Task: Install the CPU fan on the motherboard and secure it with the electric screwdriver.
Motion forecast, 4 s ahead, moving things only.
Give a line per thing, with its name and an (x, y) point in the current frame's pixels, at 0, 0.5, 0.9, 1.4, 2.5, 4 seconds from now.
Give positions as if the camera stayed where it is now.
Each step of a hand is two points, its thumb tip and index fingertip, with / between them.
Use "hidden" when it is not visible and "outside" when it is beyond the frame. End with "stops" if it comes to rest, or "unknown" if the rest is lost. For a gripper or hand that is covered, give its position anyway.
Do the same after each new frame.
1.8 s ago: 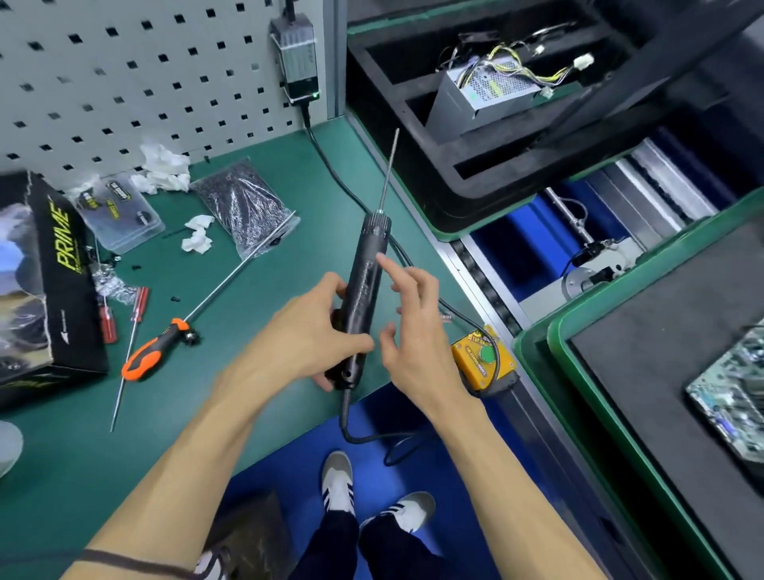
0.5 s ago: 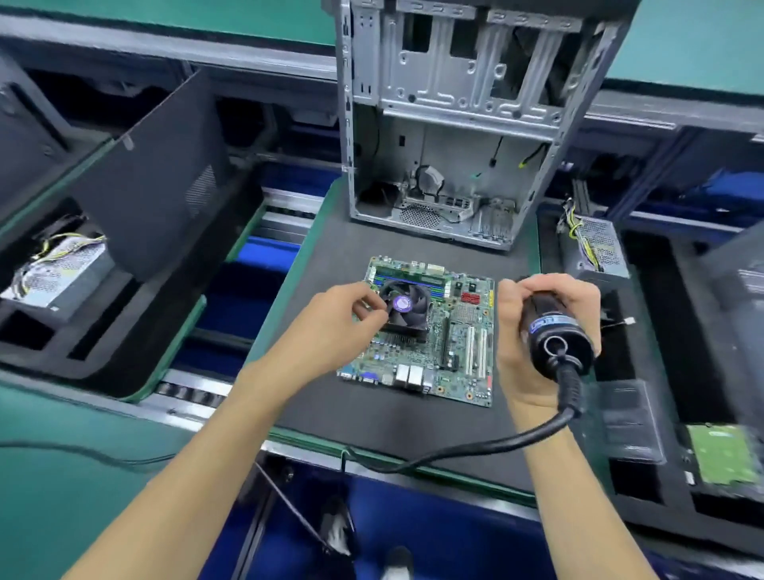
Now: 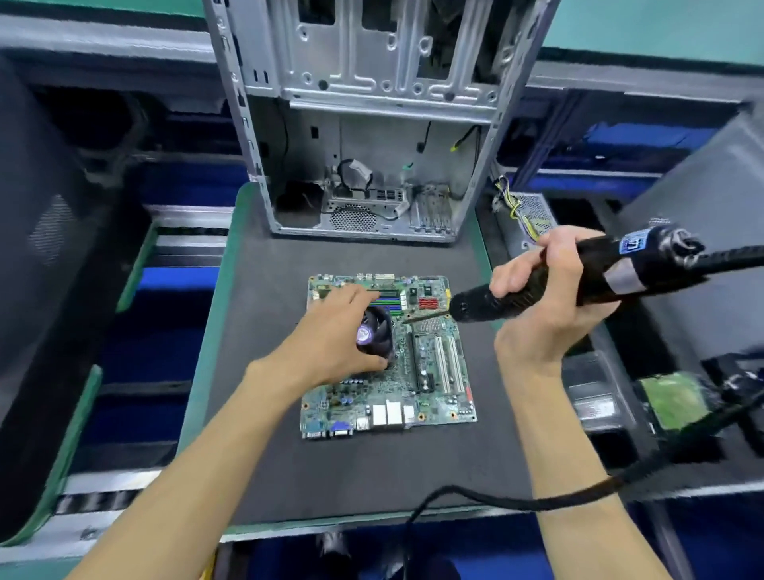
black corded electric screwdriver: (567, 277) (572, 229) (565, 223) (546, 220) (530, 213) (464, 140)
left hand: (388, 364)/(377, 290) (388, 360)/(385, 295) (389, 362)/(384, 295) (388, 360)/(383, 294) (386, 360)/(382, 291) (407, 354)/(379, 306)
right hand: (550, 236)/(544, 248) (539, 192)/(537, 216) (528, 187)/(528, 205) (514, 184)/(513, 206) (497, 176)/(500, 193) (416, 132)/(426, 143)

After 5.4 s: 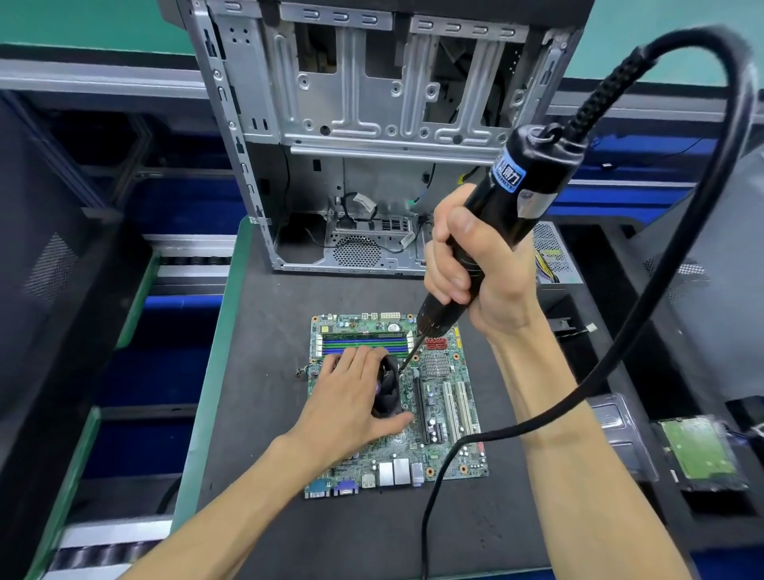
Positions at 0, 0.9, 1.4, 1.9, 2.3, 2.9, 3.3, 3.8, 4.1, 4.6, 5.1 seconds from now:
black corded electric screwdriver: (489, 233) (481, 233) (474, 234) (492, 227) (528, 228) (532, 245) (543, 249) (528, 240) (454, 236) (448, 227) (473, 227)
right hand: (435, 212)/(438, 234) (434, 214)/(420, 239) (428, 226)/(433, 255) (445, 211)/(433, 232) (484, 201)/(468, 229) (482, 222)/(477, 242) (493, 225)/(488, 246) (476, 221)/(473, 240) (398, 245)/(403, 256) (388, 246)/(407, 250) (412, 236)/(435, 241)

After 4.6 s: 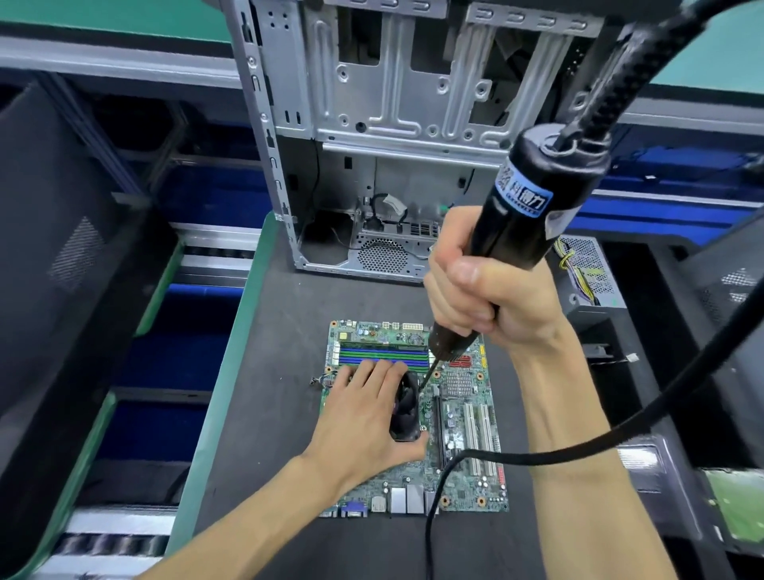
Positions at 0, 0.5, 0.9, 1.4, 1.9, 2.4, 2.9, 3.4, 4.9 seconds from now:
black corded electric screwdriver: (501, 249) (531, 250) (544, 242) (536, 243) (534, 253) (529, 250) (546, 259) (567, 260) (413, 328)
left hand: (428, 431)/(400, 372) (426, 431)/(400, 374) (429, 433)/(398, 372) (427, 428)/(397, 375) (430, 432)/(397, 373) (430, 431)/(398, 373) (435, 435)/(402, 367) (367, 425)/(315, 381) (363, 425)/(321, 419)
right hand: (428, 266)/(449, 271) (456, 254)/(483, 262) (480, 210)/(491, 245) (488, 200)/(496, 263) (466, 233)/(469, 256) (459, 223)/(470, 245) (479, 227)/(486, 252) (516, 211)/(511, 236) (345, 307)/(369, 311)

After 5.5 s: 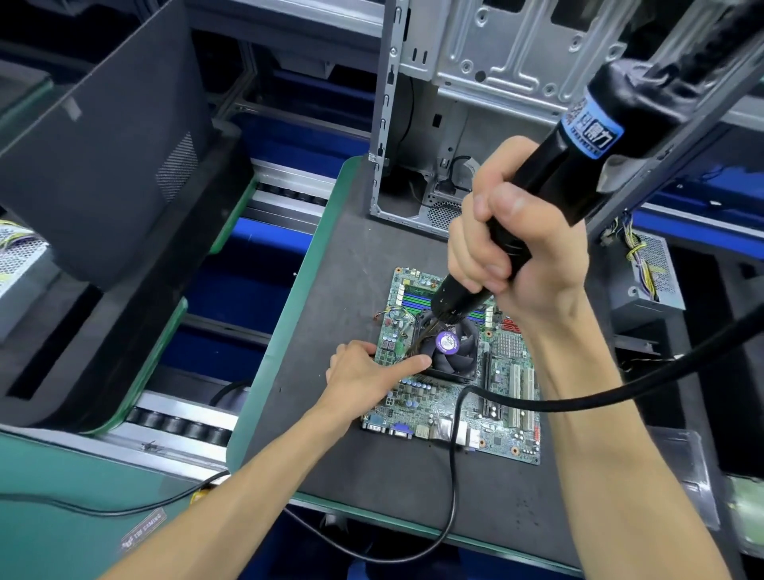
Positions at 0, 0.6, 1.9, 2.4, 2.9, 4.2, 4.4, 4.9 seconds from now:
black corded electric screwdriver: (540, 201) (552, 218) (489, 213) (488, 200) (487, 193) (514, 209) (486, 210) (506, 216)
left hand: (430, 358)/(379, 351) (433, 353)/(371, 382) (423, 358)/(378, 364) stops
right hand: (466, 199)/(480, 208) (499, 182)/(493, 206) (451, 191)/(445, 219) (447, 189)/(445, 221) (450, 178)/(445, 213) (458, 190)/(466, 231) (433, 196)/(438, 234) (453, 191)/(451, 226)

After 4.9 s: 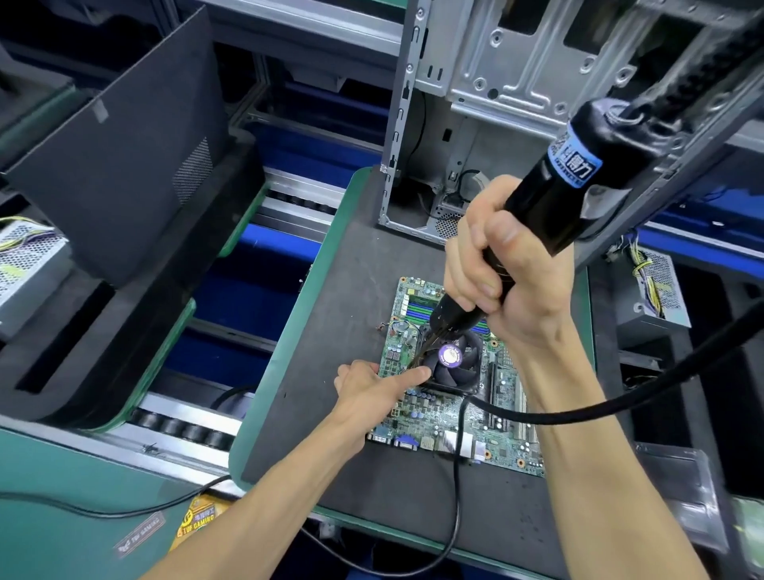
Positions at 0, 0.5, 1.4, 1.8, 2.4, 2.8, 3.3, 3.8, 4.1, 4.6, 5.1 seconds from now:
black corded electric screwdriver: (525, 227) (598, 191) (576, 179) (567, 180) (562, 176) (554, 176) (525, 163) (509, 154) (511, 152) (514, 157) (507, 155)
left hand: (428, 366)/(385, 373) (437, 368)/(367, 360) (402, 340)/(409, 336) (392, 321)/(403, 320) (391, 321)/(400, 321) (393, 327)/(378, 340) (431, 353)/(390, 348) (430, 353)/(384, 338) stops
right hand: (475, 201)/(469, 236) (569, 149)/(524, 187) (546, 131)/(519, 174) (516, 147)/(516, 176) (530, 132)/(511, 173) (506, 143)/(505, 175) (472, 139)/(477, 179) (464, 134)/(462, 177) (468, 132)/(468, 174) (464, 135)/(481, 185) (458, 136)/(462, 176)

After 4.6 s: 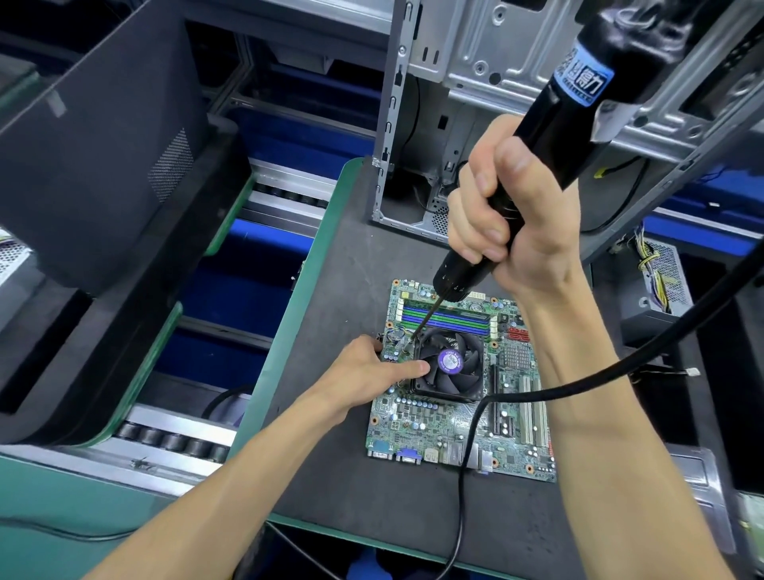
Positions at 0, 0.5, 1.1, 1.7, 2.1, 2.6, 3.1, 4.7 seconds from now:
black corded electric screwdriver: (531, 161) (523, 160) (515, 207) outside outside outside (755, 280) outside
left hand: (428, 362)/(381, 346) (427, 362)/(382, 344) (431, 362)/(384, 344) (499, 393)/(477, 336) (482, 407)/(483, 334) (477, 404)/(480, 337) (488, 414)/(477, 338) (475, 419)/(477, 340)
right hand: (474, 138)/(489, 190) (466, 140)/(467, 181) (462, 185)/(461, 214) outside outside outside/(716, 293) (706, 260)/(646, 284) (711, 263)/(654, 280)

